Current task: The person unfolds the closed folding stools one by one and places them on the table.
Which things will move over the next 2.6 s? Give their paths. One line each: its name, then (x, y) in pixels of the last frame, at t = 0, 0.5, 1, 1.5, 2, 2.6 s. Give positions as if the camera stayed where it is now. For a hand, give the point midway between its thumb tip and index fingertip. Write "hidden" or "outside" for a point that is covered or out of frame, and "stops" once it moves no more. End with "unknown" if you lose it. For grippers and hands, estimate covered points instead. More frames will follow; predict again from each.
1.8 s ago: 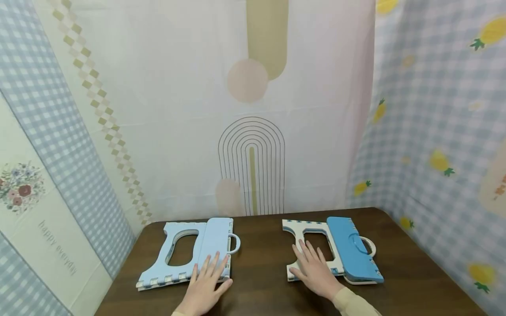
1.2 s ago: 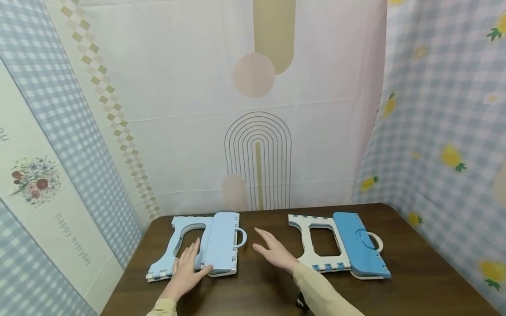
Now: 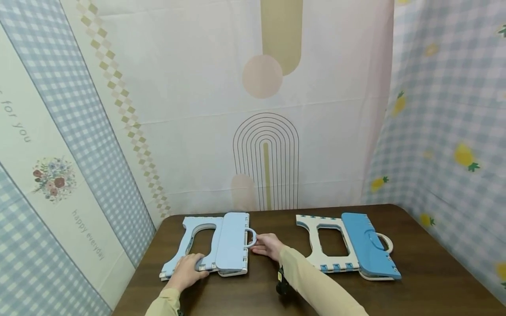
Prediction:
light blue and white folding stool: (210, 243) (217, 245) (227, 239) (238, 235) (248, 232) (258, 233)
left hand: (209, 265) (215, 268) (224, 266) (235, 265) (248, 262) (266, 262)
right hand: (256, 238) (258, 235) (263, 218) (264, 203) (259, 192) (252, 190)

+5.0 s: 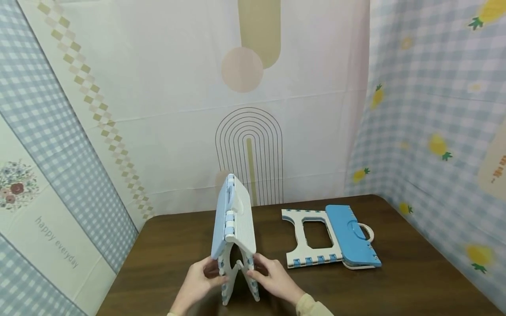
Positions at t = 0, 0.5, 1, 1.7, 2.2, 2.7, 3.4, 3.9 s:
left hand: (230, 266) (220, 265) (216, 263) (194, 239) (223, 205) (223, 207) (225, 212) (227, 215)
right hand: (249, 263) (250, 261) (253, 260) (261, 224) (228, 200) (233, 202) (238, 208) (240, 212)

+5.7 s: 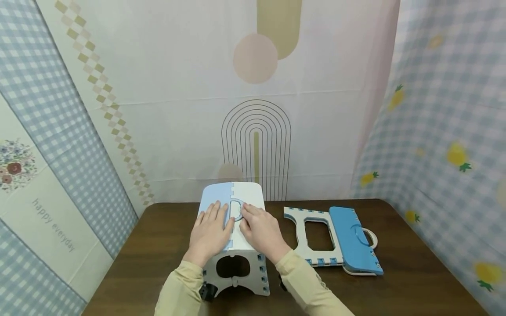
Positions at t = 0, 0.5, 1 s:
left hand: (232, 212) (228, 207) (220, 204)
right hand: (243, 214) (236, 206) (256, 227)

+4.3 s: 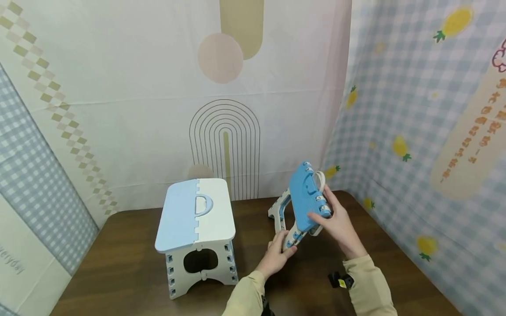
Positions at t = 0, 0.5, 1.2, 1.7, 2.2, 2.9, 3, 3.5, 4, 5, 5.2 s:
left hand: (296, 239) (293, 234) (299, 235) (300, 237) (302, 238) (296, 240) (296, 240) (289, 242) (271, 205) (305, 193) (304, 194)
right hand: (319, 196) (303, 201) (298, 206) (297, 224) (301, 229) (320, 230) (321, 231) (323, 233) (340, 198) unknown

